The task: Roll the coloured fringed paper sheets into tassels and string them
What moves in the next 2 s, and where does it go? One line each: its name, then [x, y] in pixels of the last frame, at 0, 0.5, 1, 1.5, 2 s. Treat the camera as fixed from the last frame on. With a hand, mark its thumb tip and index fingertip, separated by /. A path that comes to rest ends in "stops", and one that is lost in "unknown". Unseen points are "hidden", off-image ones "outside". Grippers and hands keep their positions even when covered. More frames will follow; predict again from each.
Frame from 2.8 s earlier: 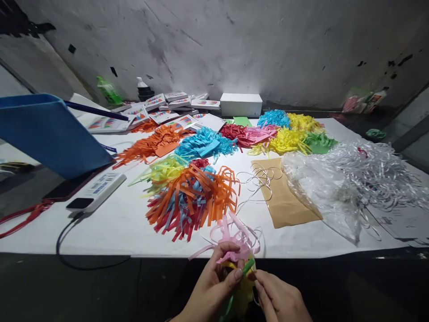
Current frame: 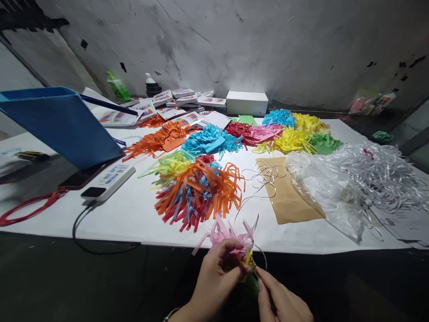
white ribbon string: hidden hidden [263, 259] [259, 254] [256, 249]
left hand: [246, 269]/[244, 252] [246, 268]/[245, 254] [244, 273]/[253, 266] [245, 276]/[255, 273] [243, 279]/[251, 266]

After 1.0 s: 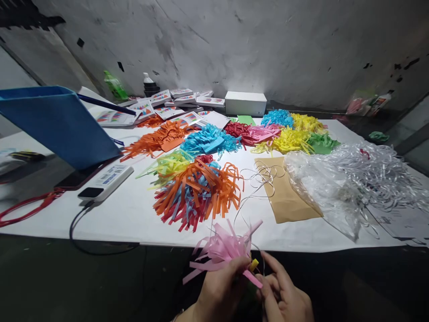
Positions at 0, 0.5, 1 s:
white ribbon string: [261, 258] [258, 253] [255, 248]
right hand: [259, 277]/[256, 259] [250, 276]/[245, 263] [255, 274]/[250, 263]

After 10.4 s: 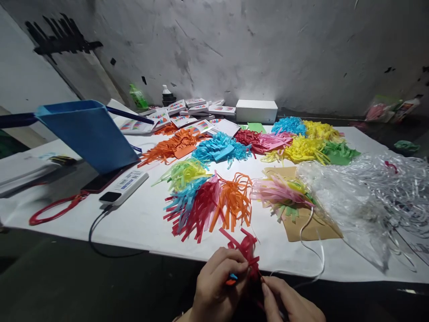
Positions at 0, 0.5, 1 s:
left hand: [243, 268]/[246, 276] [243, 269]/[249, 276] [251, 288]/[255, 293]

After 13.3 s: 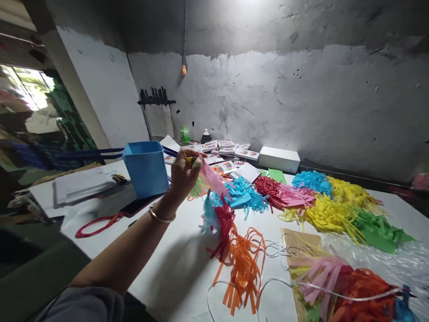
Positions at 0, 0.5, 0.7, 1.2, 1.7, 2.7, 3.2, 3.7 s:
pink, yellow and green tassel bunch: [205, 179] [188, 316] outside outside outside outside outside outside
left hand: [207, 161]/[207, 160] [233, 309]/[238, 314] outside outside outside outside outside outside

